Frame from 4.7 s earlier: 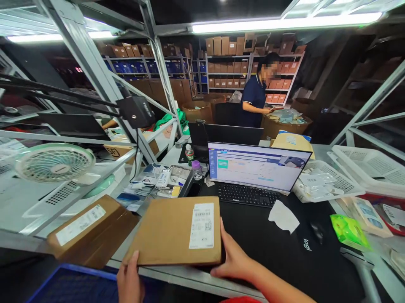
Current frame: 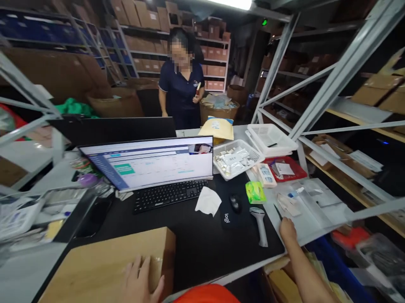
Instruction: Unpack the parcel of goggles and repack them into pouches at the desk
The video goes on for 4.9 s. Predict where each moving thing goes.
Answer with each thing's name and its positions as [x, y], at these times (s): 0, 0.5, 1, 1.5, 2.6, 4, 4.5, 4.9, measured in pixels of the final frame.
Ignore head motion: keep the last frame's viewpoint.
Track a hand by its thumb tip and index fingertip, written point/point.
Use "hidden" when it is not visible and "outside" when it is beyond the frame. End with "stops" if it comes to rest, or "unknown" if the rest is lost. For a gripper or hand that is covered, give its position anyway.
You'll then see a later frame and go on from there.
brown cardboard parcel box: [111, 269] [108, 281] [96, 290] [72, 302] outside outside outside [84, 302]
black utility knife: [278, 213] [231, 217] [164, 259] [132, 285] [96, 251] outside [108, 300] [148, 234]
left hand: [155, 276]/[147, 262] [152, 290]/[134, 279] outside/[120, 294] outside outside outside outside outside
right hand: [285, 224]/[280, 221] [225, 223]/[222, 220] [181, 249]/[168, 251] [157, 267]/[135, 273] [121, 246]/[103, 243] outside [126, 290]/[121, 291] [148, 254]/[150, 237]

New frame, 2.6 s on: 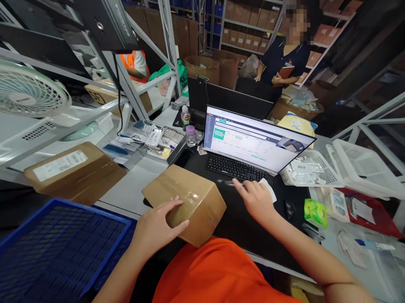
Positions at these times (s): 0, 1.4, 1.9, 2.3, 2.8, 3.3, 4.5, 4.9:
brown cardboard parcel box: [185, 202] [189, 214] [197, 206] [203, 206] [204, 204] [200, 203] [196, 202] [195, 202]
black utility knife: [229, 183] [176, 192] [224, 215] [249, 191] [217, 175] [221, 174] stops
left hand: [183, 219]/[181, 203] [195, 239]/[203, 234] [183, 225]/[189, 195] [173, 217]/[191, 198] [180, 221]/[194, 198] [201, 194]/[193, 198] [194, 201]/[187, 205] [192, 212]/[183, 214]
right hand: [246, 190]/[234, 180] [188, 194]/[185, 194] [243, 218]/[231, 215] [251, 204]/[248, 194] [216, 186]/[222, 178] [214, 186]/[223, 180] stops

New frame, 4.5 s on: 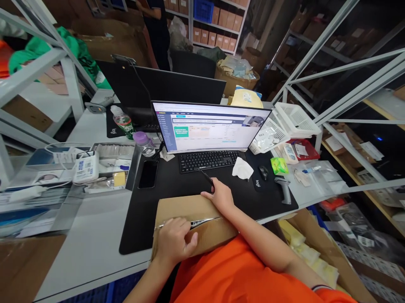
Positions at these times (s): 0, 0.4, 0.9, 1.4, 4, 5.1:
brown cardboard parcel box: [195, 226] [194, 227] [198, 230] [207, 246] [188, 211] [178, 220]
black utility knife: [208, 178] [208, 178] [211, 173] [213, 176] [245, 198] [224, 198]
left hand: [194, 229]/[187, 237] [199, 243]/[190, 252] [192, 258]/[191, 255] [188, 292]/[194, 268] [173, 190]/[177, 188] [184, 247]/[184, 223]
right hand: [202, 193]/[209, 186] [202, 192]/[209, 186] [209, 184]/[210, 182] [214, 186]/[211, 183] [244, 203]/[242, 202] [226, 196]/[223, 193]

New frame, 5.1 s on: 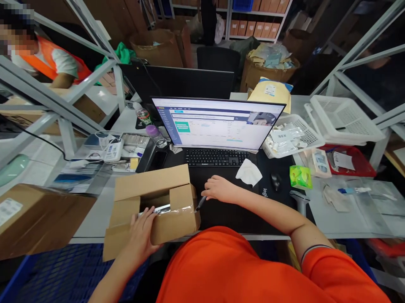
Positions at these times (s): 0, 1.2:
brown cardboard parcel box: [155, 210] [144, 227]
black utility knife: [202, 201] [186, 179]
left hand: [156, 237]/[158, 215] [140, 276]/[147, 269]
right hand: [204, 200]/[204, 196] [175, 191]/[183, 185]

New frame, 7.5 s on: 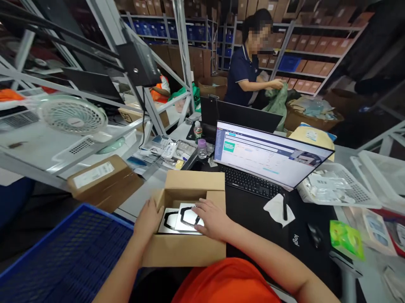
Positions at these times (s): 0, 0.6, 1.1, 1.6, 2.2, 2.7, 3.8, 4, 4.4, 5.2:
brown cardboard parcel box: [189, 219] [188, 219] [188, 218] [188, 219] [185, 216] [183, 214] [178, 213] [174, 212] [100, 202] [138, 188]
white and red goggles box: [190, 217] [190, 217] [190, 217] [188, 219] [252, 191] [253, 229] [256, 233] stops
white and red goggles box: [170, 221] [170, 221] [170, 221] [170, 221] [170, 221] [170, 221] [167, 203] [179, 189] [246, 198] [216, 208]
left hand: [163, 206]/[157, 200] [153, 215]/[155, 219] [156, 214]/[151, 206] [163, 255]/[165, 238] [166, 246]/[164, 248] [169, 243]/[165, 242] [169, 244]/[164, 237] [168, 241]/[164, 237] [127, 224]/[120, 225] [201, 224]/[209, 202]
right hand: [195, 229]/[191, 211] [240, 219]/[232, 203] [228, 216]/[222, 199] [207, 234]/[196, 199] [248, 209]/[270, 186] [250, 223]/[257, 209] [184, 216]/[179, 188] [195, 208]/[199, 176] [251, 212]/[268, 195] [229, 227]/[228, 206]

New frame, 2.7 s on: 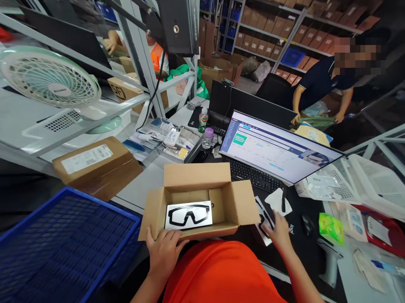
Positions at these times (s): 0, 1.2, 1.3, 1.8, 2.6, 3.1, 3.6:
brown cardboard parcel box: [197, 205] [192, 204] [188, 204] [107, 192] [150, 178] stops
white and red goggles box: [265, 221] [263, 224] [263, 224] [263, 224] [263, 224] [265, 215] [257, 211]
white and red goggles box: [189, 215] [187, 196] [207, 183] [269, 194] [233, 201] [219, 193] [205, 193]
left hand: [187, 235]/[181, 234] [186, 236]/[180, 229] [185, 233]/[180, 229] [143, 218]/[133, 217] [214, 216]/[223, 195] [214, 202]/[203, 189] [247, 223]/[234, 197]
right hand: [266, 216]/[272, 203] [204, 209]/[197, 180] [222, 203]/[225, 169] [272, 207]/[287, 192] [243, 219]/[242, 199] [268, 239]/[280, 217] [271, 240]/[267, 209]

